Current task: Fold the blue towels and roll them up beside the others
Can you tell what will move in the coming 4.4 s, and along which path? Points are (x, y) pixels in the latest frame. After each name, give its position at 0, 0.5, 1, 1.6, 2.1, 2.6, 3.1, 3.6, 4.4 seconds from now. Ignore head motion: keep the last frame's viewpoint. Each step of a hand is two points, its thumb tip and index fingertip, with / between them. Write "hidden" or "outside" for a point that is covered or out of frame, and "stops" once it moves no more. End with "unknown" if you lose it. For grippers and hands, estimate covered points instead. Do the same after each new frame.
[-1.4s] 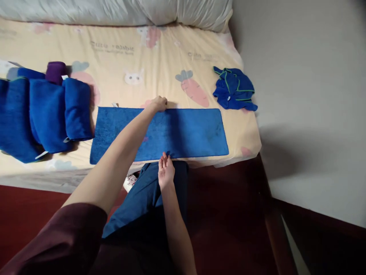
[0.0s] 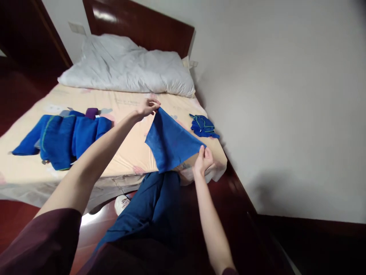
plain blue towel: (170, 141) (167, 119) (154, 145) (152, 117) (147, 141) (148, 143) (148, 147) stops
left hand: (161, 107)/(159, 106) (129, 70)/(125, 68) (110, 111)/(107, 110) (121, 94)/(118, 94) (127, 156)/(125, 152) (128, 161)/(124, 159) (133, 143)/(129, 146) (132, 128)/(131, 129) (135, 124)/(131, 124)
right hand: (203, 146)/(202, 147) (222, 92)/(223, 93) (201, 124)/(203, 122) (183, 103)/(185, 104) (165, 153)/(168, 154) (165, 159)/(171, 160) (163, 146)/(166, 145) (162, 130)/(164, 132) (162, 126)/(164, 126)

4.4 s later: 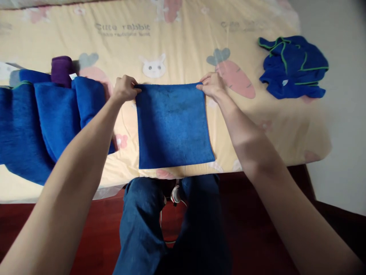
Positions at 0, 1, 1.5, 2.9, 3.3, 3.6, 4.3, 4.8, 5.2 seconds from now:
left hand: (142, 82)/(135, 84) (166, 151)/(165, 132) (148, 172)/(155, 158) (139, 159)/(139, 156) (138, 157)/(140, 155) (139, 158)/(140, 155) (139, 158)/(141, 151) (151, 173)/(155, 157) (143, 165)/(153, 150)
right hand: (194, 80)/(198, 80) (183, 139)/(184, 121) (203, 169)/(202, 152) (209, 154)/(214, 158) (207, 150)/(212, 154) (205, 149)/(209, 152) (205, 148)/(209, 153) (207, 170)/(201, 157) (205, 159)/(196, 147)

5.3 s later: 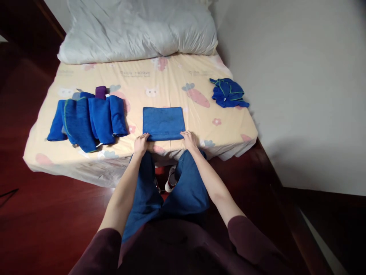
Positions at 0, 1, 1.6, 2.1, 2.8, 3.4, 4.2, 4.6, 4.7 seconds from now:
plain blue towel: (164, 125) (164, 126) (164, 129) (164, 128) (164, 128) (164, 130) stops
left hand: (145, 142)/(152, 135) (143, 137)/(143, 139) (144, 140)/(144, 140) (153, 143)/(151, 135) (145, 142)/(151, 134) (144, 137)/(145, 131) (144, 137)/(148, 134) stops
right hand: (183, 139)/(178, 133) (185, 132)/(188, 137) (186, 134)/(188, 139) (184, 137)/(182, 133) (187, 137)/(180, 132) (186, 130)/(186, 131) (186, 134)/(187, 132) stops

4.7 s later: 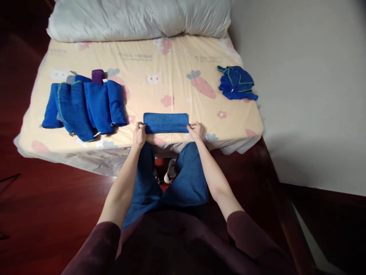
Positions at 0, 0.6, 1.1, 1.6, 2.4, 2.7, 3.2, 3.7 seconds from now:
left hand: (144, 127)/(147, 125) (151, 135)/(150, 124) (144, 132)/(150, 123) (144, 126)/(144, 120) (144, 125)/(143, 120) (155, 129)/(156, 120) (157, 133)/(155, 135) (154, 115)/(151, 118)
right hand: (189, 126)/(190, 125) (185, 133)/(183, 124) (189, 129)/(184, 123) (188, 123)/(188, 123) (188, 124)/(188, 122) (177, 131)/(173, 124) (183, 126)/(178, 117) (180, 131)/(175, 119)

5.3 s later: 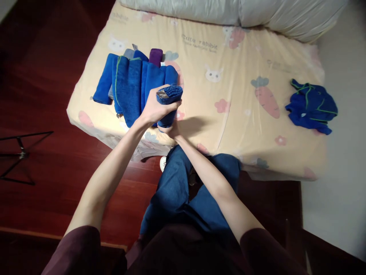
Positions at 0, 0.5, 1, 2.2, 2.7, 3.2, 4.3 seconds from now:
plain blue towel: (168, 107) (165, 100) stops
blue towel with green trim: (314, 102) (314, 102) (314, 102) (322, 97) hidden hidden (278, 227)
left hand: (182, 104)/(176, 97) (183, 95)/(168, 64) (208, 144)/(212, 141) (223, 143)/(222, 143) (223, 145)/(222, 146) outside outside
right hand: (157, 125)/(162, 122) (171, 142)/(184, 120) (238, 146)/(240, 137) (364, 92)/(364, 83) unknown

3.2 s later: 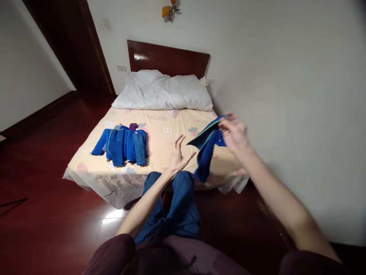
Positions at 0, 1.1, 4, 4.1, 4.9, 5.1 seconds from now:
blue towel with green trim: hidden (182, 179) (148, 148) (162, 145) (184, 168) (187, 162)
left hand: (193, 154)/(185, 140) (171, 171)/(173, 169) unknown

